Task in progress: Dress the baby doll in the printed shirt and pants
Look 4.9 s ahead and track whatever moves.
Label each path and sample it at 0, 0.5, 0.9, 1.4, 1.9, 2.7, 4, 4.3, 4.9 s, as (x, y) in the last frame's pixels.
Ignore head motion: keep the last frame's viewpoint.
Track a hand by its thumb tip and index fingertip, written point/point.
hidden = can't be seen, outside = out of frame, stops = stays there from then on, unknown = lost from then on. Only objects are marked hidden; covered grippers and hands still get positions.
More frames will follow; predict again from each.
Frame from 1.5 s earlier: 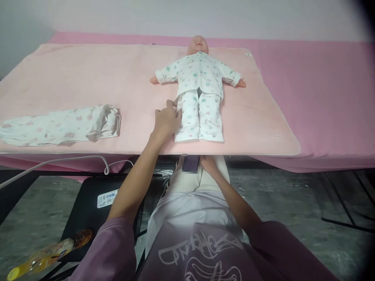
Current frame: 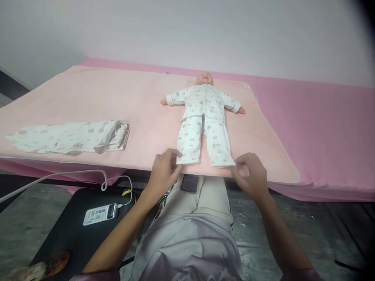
left hand: (179, 163)/(180, 157) (184, 123)/(183, 121) (206, 98)/(197, 100) (204, 101)/(198, 104) (205, 93)/(195, 95) (206, 92)/(194, 93) (204, 91)/(198, 95) (203, 90)/(199, 94) (206, 86)/(194, 90)
right hand: (234, 165)/(236, 166) (229, 127)/(230, 128) (205, 98)/(206, 103) (206, 101)/(207, 103) (208, 93)/(208, 93) (204, 93)/(210, 96) (202, 92)/(206, 95) (204, 93)/(207, 95) (206, 86)/(209, 89)

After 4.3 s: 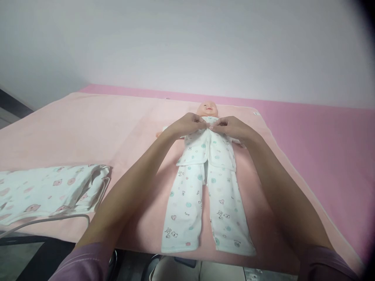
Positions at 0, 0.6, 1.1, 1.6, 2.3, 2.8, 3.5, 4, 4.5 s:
printed baby pants: (206, 199) (206, 199) (206, 199) (206, 199) (206, 199) (206, 199) (206, 199) (208, 173) (211, 194)
left hand: (209, 126)/(203, 130) (212, 121)/(197, 126) (208, 119)/(204, 122) (208, 119)/(206, 121) (209, 115)/(207, 118) (204, 161)/(198, 148) (165, 140)/(164, 137) (187, 115)/(183, 112) (207, 158)/(195, 147)
right hand: (209, 130)/(214, 132) (213, 122)/(216, 124) (210, 119)/(212, 120) (211, 120)/(212, 120) (212, 119)/(212, 119) (217, 165)/(221, 157) (251, 154)/(253, 148) (218, 127)/(223, 129) (217, 162)/(224, 152)

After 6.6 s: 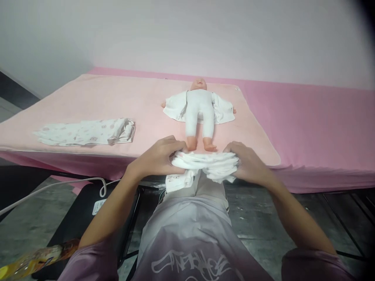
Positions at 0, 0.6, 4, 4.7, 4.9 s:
printed baby pants: (203, 165) (220, 74) (117, 110) stops
left hand: (187, 166)/(183, 156) (200, 4)/(197, 17) (180, 175)/(178, 176) (183, 166)/(186, 166) (180, 170)/(184, 170)
right hand: (219, 166)/(226, 162) (265, 29)/(268, 28) (195, 171)/(197, 163) (192, 171)/(195, 166) (187, 185)/(192, 166)

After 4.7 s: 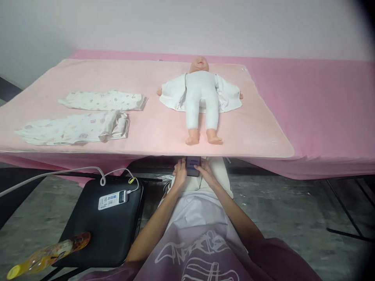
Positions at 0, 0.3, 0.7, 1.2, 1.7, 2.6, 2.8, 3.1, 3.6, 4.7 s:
left hand: (185, 159)/(188, 159) (182, 165)/(187, 164) (185, 168)/(188, 163) (188, 171)/(190, 164) (190, 170)/(189, 164) (188, 170)/(189, 164) (191, 173)/(189, 164) (189, 170)/(189, 164) (194, 178)/(190, 164) (187, 171)/(190, 164)
right hand: (194, 164)/(197, 159) (190, 179)/(194, 159) (197, 173)/(196, 161) (197, 175)/(196, 161) (196, 176)/(196, 161) (198, 174)/(195, 161) (198, 174)/(196, 161) (198, 173)/(196, 161) (199, 172)/(197, 162) (195, 177)/(196, 161)

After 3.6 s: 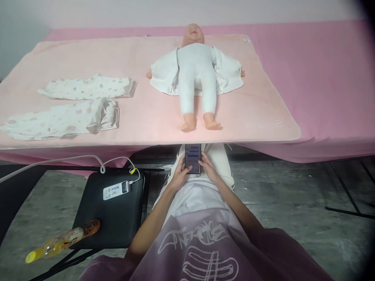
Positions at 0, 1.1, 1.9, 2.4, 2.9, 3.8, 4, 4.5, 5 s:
left hand: (193, 166)/(188, 152) (185, 160)/(188, 153) stops
right hand: (198, 161)/(195, 150) (193, 165)/(195, 149) (189, 167)/(195, 149) (195, 164)/(195, 150) (195, 162)/(195, 150) (195, 162)/(194, 150) (196, 161)/(195, 150) (195, 164)/(194, 149) (194, 165)/(194, 150)

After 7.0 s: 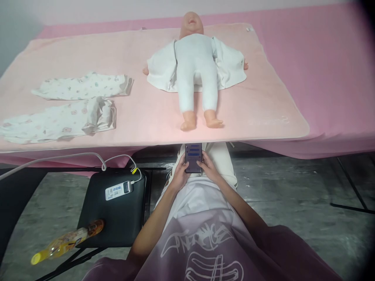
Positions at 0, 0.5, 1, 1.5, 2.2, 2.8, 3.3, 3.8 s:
left hand: (189, 162)/(188, 151) (186, 158)/(188, 152) (185, 158)/(187, 152) (188, 161)/(189, 151) (194, 168)/(189, 151) (191, 163)/(188, 150) (187, 159)/(188, 153) (184, 158)/(187, 152)
right hand: (196, 161)/(195, 149) (194, 164)/(195, 150) (192, 166)/(195, 150) (196, 162)/(195, 150) (192, 162)/(196, 150) (194, 166)/(195, 149) (191, 170)/(195, 150) (193, 165)/(195, 150)

